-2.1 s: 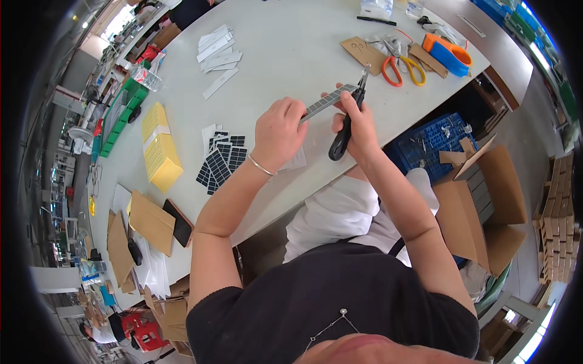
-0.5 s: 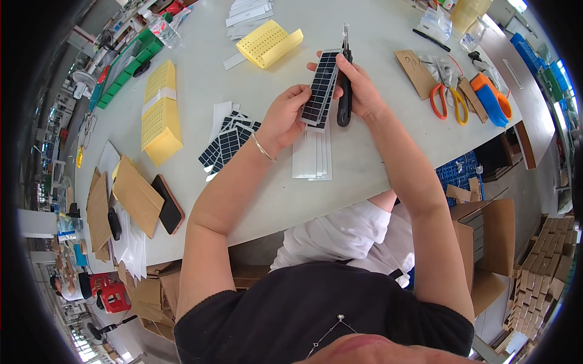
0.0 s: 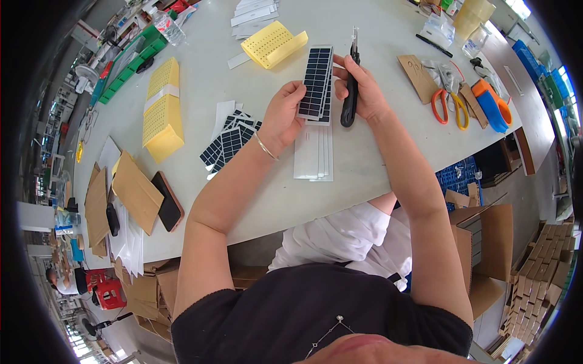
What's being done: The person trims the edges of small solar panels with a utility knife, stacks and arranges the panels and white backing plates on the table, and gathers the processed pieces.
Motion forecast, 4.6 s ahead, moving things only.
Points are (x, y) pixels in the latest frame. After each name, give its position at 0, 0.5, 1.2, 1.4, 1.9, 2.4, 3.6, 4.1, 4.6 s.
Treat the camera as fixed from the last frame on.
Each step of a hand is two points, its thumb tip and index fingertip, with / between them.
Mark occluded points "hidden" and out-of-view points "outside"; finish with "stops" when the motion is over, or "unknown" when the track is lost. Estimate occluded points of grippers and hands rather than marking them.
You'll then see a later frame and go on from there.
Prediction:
small solar panel: (325, 91) (326, 90) (326, 90) (326, 89) (326, 90) (327, 89) (334, 94) (336, 91) (338, 88)
right hand: (348, 56)/(331, 60) (349, 57)/(330, 59) (345, 60)/(329, 58) (344, 61)/(330, 59) (344, 61)/(330, 60) (344, 61)/(331, 60) (330, 72)/(331, 66) (335, 70)/(335, 63) (337, 69)/(338, 61)

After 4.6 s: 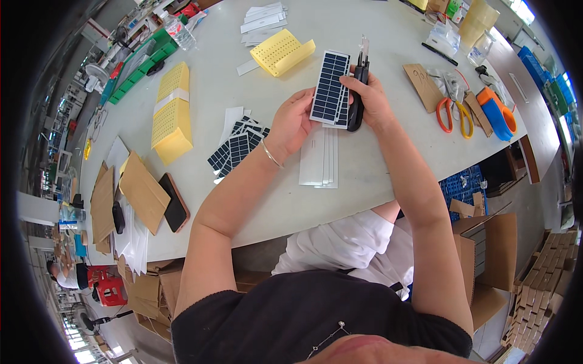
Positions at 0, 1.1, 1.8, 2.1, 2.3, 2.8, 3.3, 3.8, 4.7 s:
black utility knife: (360, 87) (381, 88) (389, 85) (390, 84) (391, 82) (391, 86) (394, 87) (391, 85) (388, 85)
small solar panel: (330, 86) (341, 89) stops
small solar panel: (343, 97) (366, 93) (371, 89) stops
right hand: (343, 77)/(344, 69) (372, 78)/(375, 82) (385, 75)/(388, 78) (382, 67)/(386, 69) (383, 66)/(387, 66) (383, 69)/(388, 67) (386, 72)/(391, 71) (384, 70)/(387, 69) (380, 69)/(383, 69)

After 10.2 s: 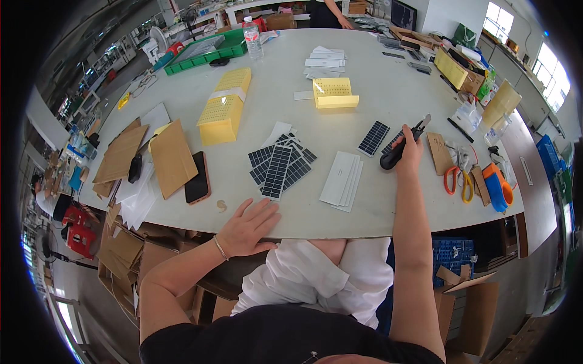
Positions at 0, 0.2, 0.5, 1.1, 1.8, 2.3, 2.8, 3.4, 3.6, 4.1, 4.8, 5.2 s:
left hand: (275, 246)/(278, 216) (275, 250)/(277, 228) (292, 287)/(301, 269) (311, 235)/(317, 239) (314, 240)/(318, 243) (320, 237)/(323, 240) (312, 246)/(315, 248) (313, 248)/(315, 249) (315, 248)/(316, 249) (309, 252)/(310, 252) (317, 241)/(318, 240) (290, 249)/(291, 247)

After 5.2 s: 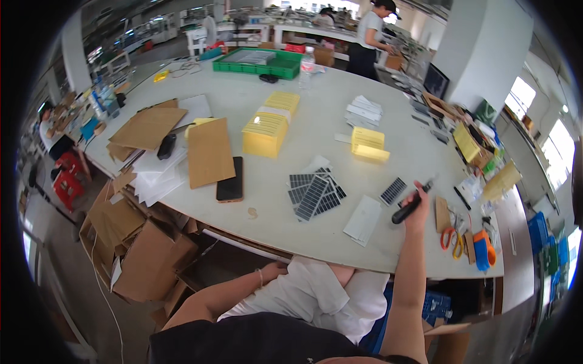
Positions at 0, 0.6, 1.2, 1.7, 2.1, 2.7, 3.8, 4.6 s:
black utility knife: (413, 202) (376, 235) (371, 246) (371, 245) (369, 244) (405, 230) (351, 300) (342, 303)
left hand: (288, 270)/(289, 269) (334, 214)/(336, 200) (357, 221)/(354, 216) (354, 213)/(353, 211) (353, 211)/(350, 209) (303, 301)/(326, 283) (292, 306)/(312, 295) (294, 308)/(312, 297)
right hand: (418, 187)/(413, 182) (368, 234)/(365, 226) (362, 246)/(359, 237) (361, 244)/(359, 236) (361, 244)/(362, 236) (411, 214)/(404, 209) (346, 296)/(345, 289) (339, 299)/(338, 292)

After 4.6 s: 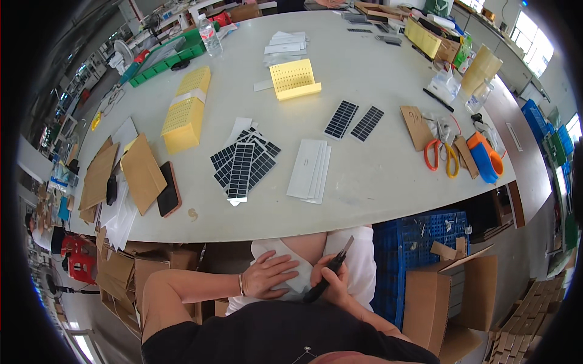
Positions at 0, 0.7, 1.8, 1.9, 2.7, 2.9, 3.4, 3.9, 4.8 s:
black utility knife: (329, 273) (332, 272) (339, 274) (339, 274) (338, 275) (337, 274) (333, 275) (325, 225) (290, 227)
small white-backed solar panel: (304, 168) (304, 168) (304, 168) (304, 168) (305, 169) (302, 171) (280, 153) (262, 175) (256, 194)
left hand: (283, 289)/(296, 274) (298, 228)/(281, 188) (307, 249)/(312, 229) (315, 244)/(319, 222) (315, 198)/(304, 166) (308, 200)/(301, 172) (267, 162)/(266, 155) (256, 135)/(267, 146) (265, 151)/(271, 172)
right hand: (323, 269)/(320, 262) (327, 267)/(325, 260) (338, 272)/(335, 261) (338, 272)/(335, 261) (335, 273)/(333, 262) (336, 272)/(331, 262) (329, 271)/(327, 262) (308, 228)/(311, 219) (289, 236)/(295, 226)

